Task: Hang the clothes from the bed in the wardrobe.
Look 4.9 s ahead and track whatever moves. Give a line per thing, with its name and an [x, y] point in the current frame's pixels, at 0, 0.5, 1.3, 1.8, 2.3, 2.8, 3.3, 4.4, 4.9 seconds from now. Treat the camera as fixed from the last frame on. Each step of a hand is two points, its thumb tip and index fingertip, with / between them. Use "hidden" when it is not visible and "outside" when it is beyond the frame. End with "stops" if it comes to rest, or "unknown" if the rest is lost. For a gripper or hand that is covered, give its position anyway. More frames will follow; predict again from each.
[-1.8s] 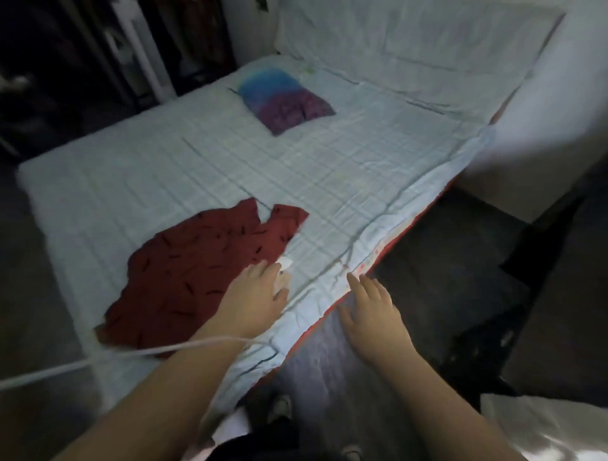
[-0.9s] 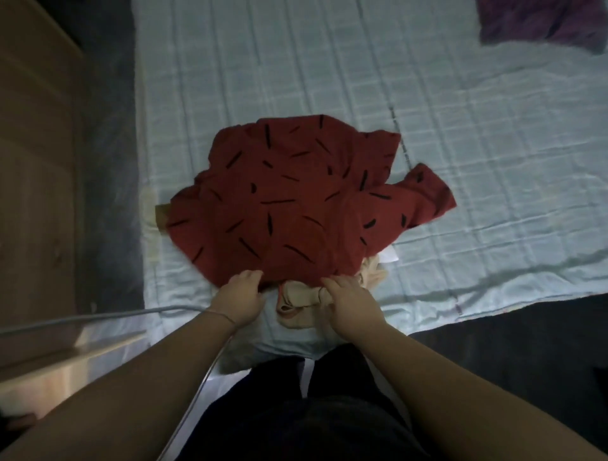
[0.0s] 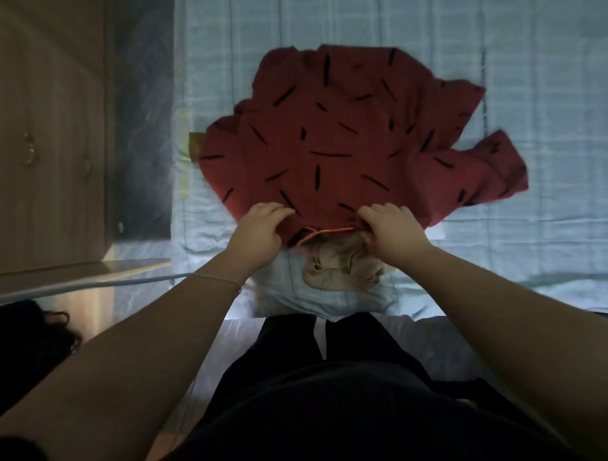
red patterned jacket on a hanger: [337, 143] [291, 119] hidden hidden hidden hidden hidden hidden hidden
left hand: [267, 237]/[288, 213] [258, 153]/[280, 105] unknown
right hand: [362, 232]/[362, 220] [417, 146]/[428, 140] unknown

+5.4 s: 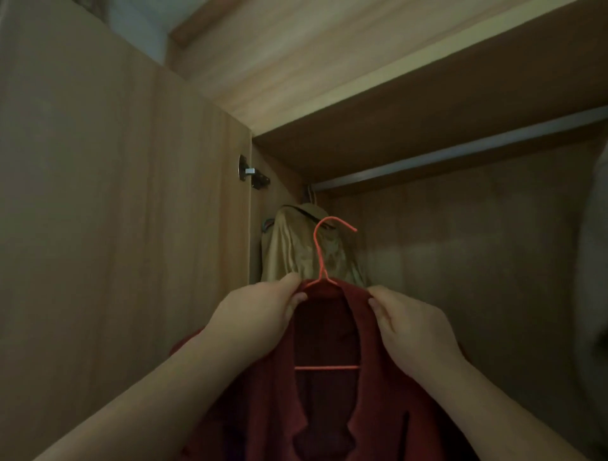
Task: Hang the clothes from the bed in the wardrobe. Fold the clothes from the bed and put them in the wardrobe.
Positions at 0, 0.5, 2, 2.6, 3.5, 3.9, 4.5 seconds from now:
red patterned jacket on a hanger: [328, 390] [341, 303] [333, 292] [323, 395] hidden hidden hidden
left hand: [308, 292]/[291, 296] [315, 236]/[303, 239] [321, 257]/[317, 243] outside unknown
right hand: [373, 300]/[369, 302] [365, 263]/[367, 237] [335, 267]/[332, 253] outside unknown

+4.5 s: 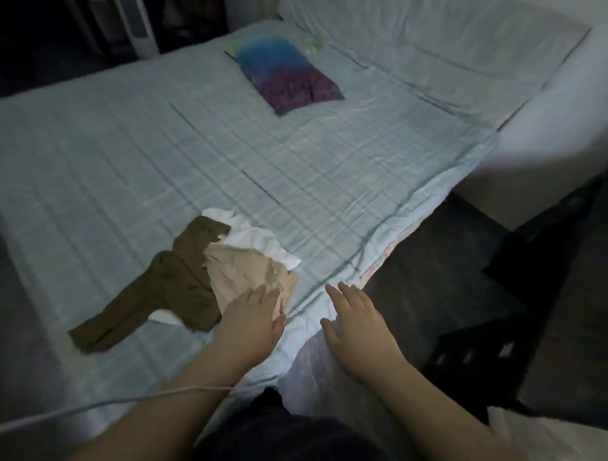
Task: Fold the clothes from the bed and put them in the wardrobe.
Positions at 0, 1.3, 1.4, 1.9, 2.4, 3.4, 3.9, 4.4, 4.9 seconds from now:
beige long-sleeved shirt: [247, 274] [245, 295] [248, 295] [249, 277] [289, 278] [370, 219] [348, 177] [367, 147] [324, 76]
left hand: [281, 320]/[272, 306] [248, 317]/[230, 325] [245, 318]/[238, 325] [227, 305]/[234, 296] [289, 254]/[311, 260] [390, 187]/[380, 177] [348, 169]/[334, 176] [352, 97]/[350, 95] outside
right hand: [324, 316]/[330, 280] [274, 277]/[278, 274] [275, 271]/[281, 277] [291, 240]/[286, 245] [343, 260]/[337, 266] [367, 173]/[369, 181] [378, 149]/[358, 144] [409, 89]/[419, 77] [387, 14]/outside

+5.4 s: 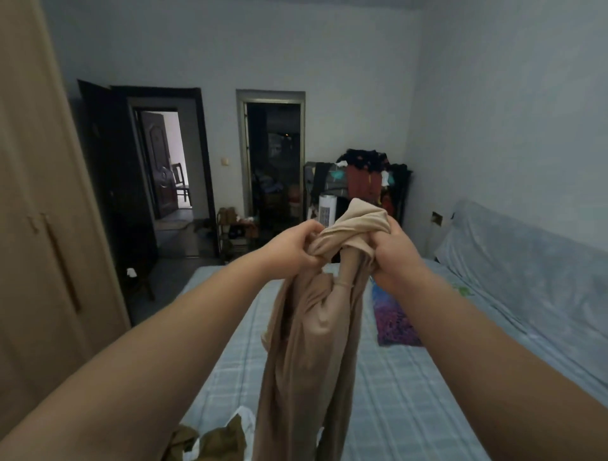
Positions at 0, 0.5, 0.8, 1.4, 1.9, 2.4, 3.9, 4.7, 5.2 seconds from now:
beige long-sleeved shirt: [318, 328] [365, 320] [358, 311] [328, 304] [365, 343] [366, 350] [429, 339] outside [451, 459]
left hand: [329, 260]/[332, 240] [344, 336]/[349, 328] [328, 268]/[332, 265] [318, 251]/[315, 257] [344, 300]/[352, 269] [347, 294]/[354, 281] [350, 293]/[353, 296] [369, 359]/[363, 361] [360, 369]/[359, 369]
right hand: [366, 236]/[357, 213] [382, 233]/[382, 204] [399, 276]/[393, 243] [380, 272]/[376, 255] [361, 274]/[357, 254] [377, 272]/[367, 255] [486, 290]/[478, 292] [577, 350]/[578, 361] [470, 358]/[476, 365]

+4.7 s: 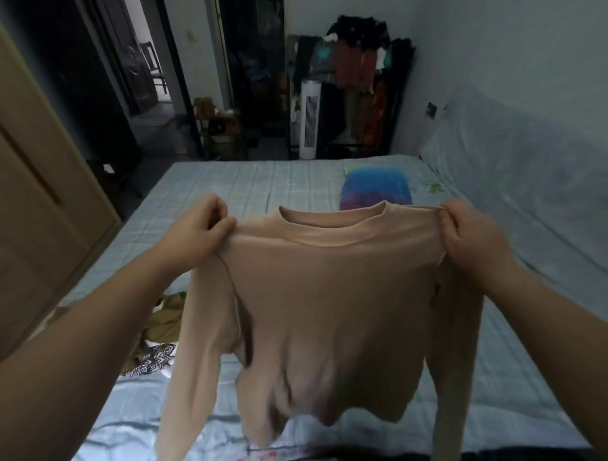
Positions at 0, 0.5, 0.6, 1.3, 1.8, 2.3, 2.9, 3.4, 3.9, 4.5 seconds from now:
beige long-sleeved shirt: [333, 318] [345, 307] [342, 304] [329, 307] [328, 307] [329, 312] [310, 303] [302, 310] [274, 296] [277, 294]
left hand: [236, 218]/[230, 220] [286, 244]/[284, 244] [290, 246]/[288, 247] [291, 269]/[287, 267] [311, 279]/[305, 268] [308, 280]/[304, 269] [223, 368]/[221, 361] [220, 380]/[216, 385] [175, 320]/[177, 315] [161, 320]/[161, 324]
right hand: [440, 213]/[440, 223] [390, 236]/[393, 242] [380, 240]/[383, 246] [356, 264]/[360, 265] [335, 278]/[338, 267] [334, 276]/[336, 266] [256, 329]/[251, 327] [252, 353]/[246, 342] [218, 320]/[221, 303] [209, 323]/[214, 309]

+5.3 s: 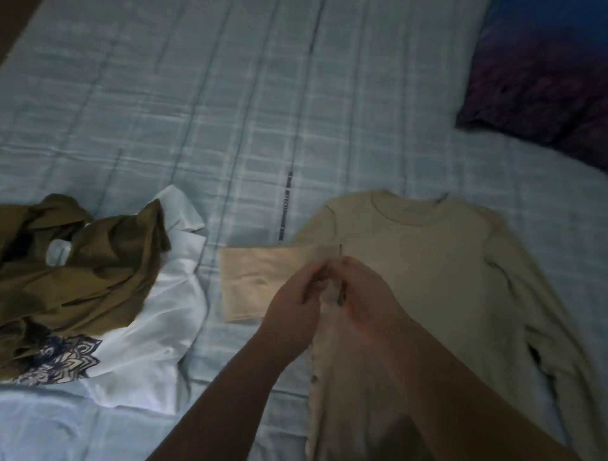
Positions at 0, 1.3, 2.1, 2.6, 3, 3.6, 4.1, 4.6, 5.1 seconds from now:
beige long-sleeved shirt: [418, 309] [446, 322] [470, 337] [503, 345] [514, 348] [548, 349] [550, 350] [487, 319] [418, 307]
left hand: [316, 289]/[333, 263] [466, 305]/[451, 276] [588, 355]/[590, 348] outside/[601, 327] [599, 324]/[587, 322] outside outside [528, 239]/[521, 244] [358, 227]/[356, 230]
right hand: [329, 262]/[317, 267] [500, 305]/[494, 280] outside outside outside outside outside [533, 304]/[541, 280] [429, 271]/[434, 247]

